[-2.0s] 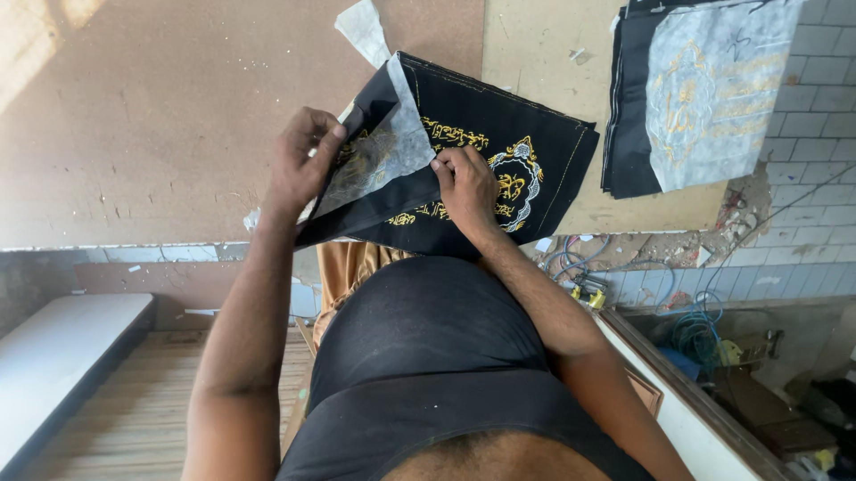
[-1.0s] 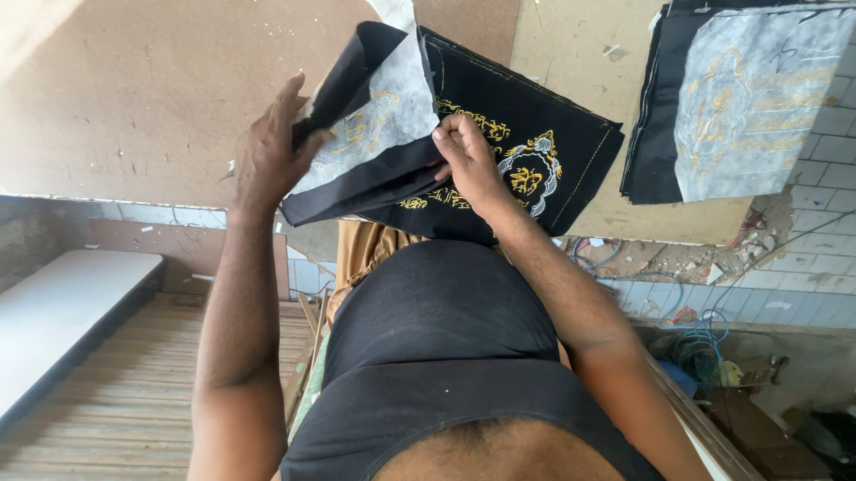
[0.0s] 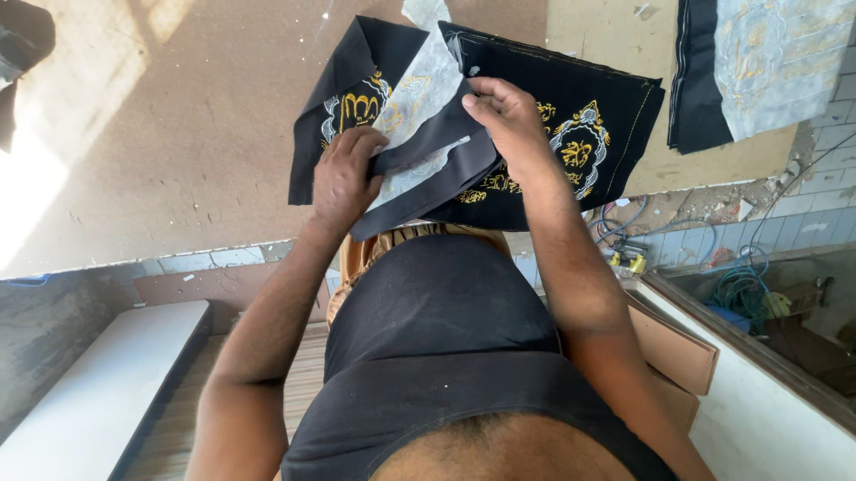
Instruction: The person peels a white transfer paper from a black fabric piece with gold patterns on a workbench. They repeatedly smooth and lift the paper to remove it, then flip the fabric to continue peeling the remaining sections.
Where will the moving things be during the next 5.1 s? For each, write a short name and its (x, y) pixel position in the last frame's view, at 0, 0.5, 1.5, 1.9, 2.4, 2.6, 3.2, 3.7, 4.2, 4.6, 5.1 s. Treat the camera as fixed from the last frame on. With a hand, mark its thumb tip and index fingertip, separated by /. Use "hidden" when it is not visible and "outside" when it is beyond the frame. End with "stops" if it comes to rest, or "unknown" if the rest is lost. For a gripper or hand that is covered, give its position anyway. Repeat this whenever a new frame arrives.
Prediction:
stack of black gold-embroidered fabric: (468, 127) (472, 131) (506, 139) (403, 126) (384, 128) (377, 118) (425, 111) (421, 103) (420, 106) (422, 104) (414, 105)
torn white transfer paper: hidden hidden hidden hidden hidden hidden hidden (497, 206) (515, 178) (516, 156) (558, 128)
left hand: (377, 171)/(379, 135) (327, 100)/(320, 88) (346, 118)/(294, 69) (308, 117)/(304, 93) (313, 128)/(305, 105) (304, 117)/(285, 94) (352, 159)/(351, 142) (401, 198)/(395, 184) (422, 194)/(426, 175) (419, 196)/(427, 188) (414, 204)/(419, 187)
right hand: (468, 103)/(462, 93) (460, 142)/(472, 104) (625, 190)/(645, 159) (511, 138)/(518, 129) (448, 130)/(448, 116) (433, 148)/(438, 127) (508, 176)/(502, 159) (472, 185)/(472, 142) (526, 147)/(531, 137) (514, 133)/(528, 120) (574, 106)/(582, 103)

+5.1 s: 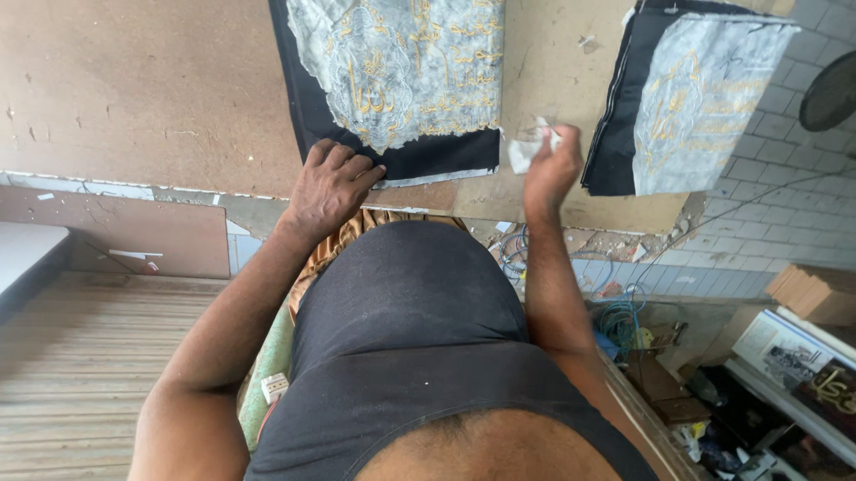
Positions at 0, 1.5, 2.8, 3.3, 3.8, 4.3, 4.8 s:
stack of black gold-embroidered fabric: (395, 80) (408, 65) (424, 75) (413, 69) (404, 68) (413, 77) (423, 99)
torn white transfer paper: (528, 148) outside outside hidden hidden hidden hidden
left hand: (369, 185)/(379, 169) (352, 91)/(332, 44) (405, 51)/outside (392, 46)/outside (390, 48)/outside (396, 47)/outside (397, 75)/(371, 1)
right hand: (548, 131)/(557, 131) outside outside unknown

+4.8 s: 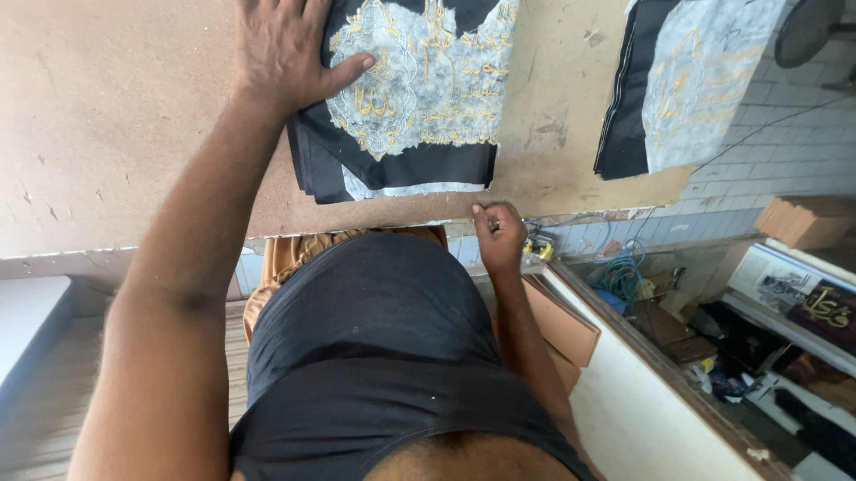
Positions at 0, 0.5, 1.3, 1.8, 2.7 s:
stack of black gold-embroidered fabric: (399, 87) (378, 85) (365, 94) (335, 104) (453, 94)
left hand: (369, 64)/outside (364, 182)/(330, 113) (306, 165)/(308, 146) (201, 164)/(177, 144) (281, 121)/(252, 107)
right hand: (477, 209)/(486, 217) (404, 174)/(416, 152) (483, 192)/(493, 202) (279, 169)/(296, 137) (580, 162)/(573, 161)

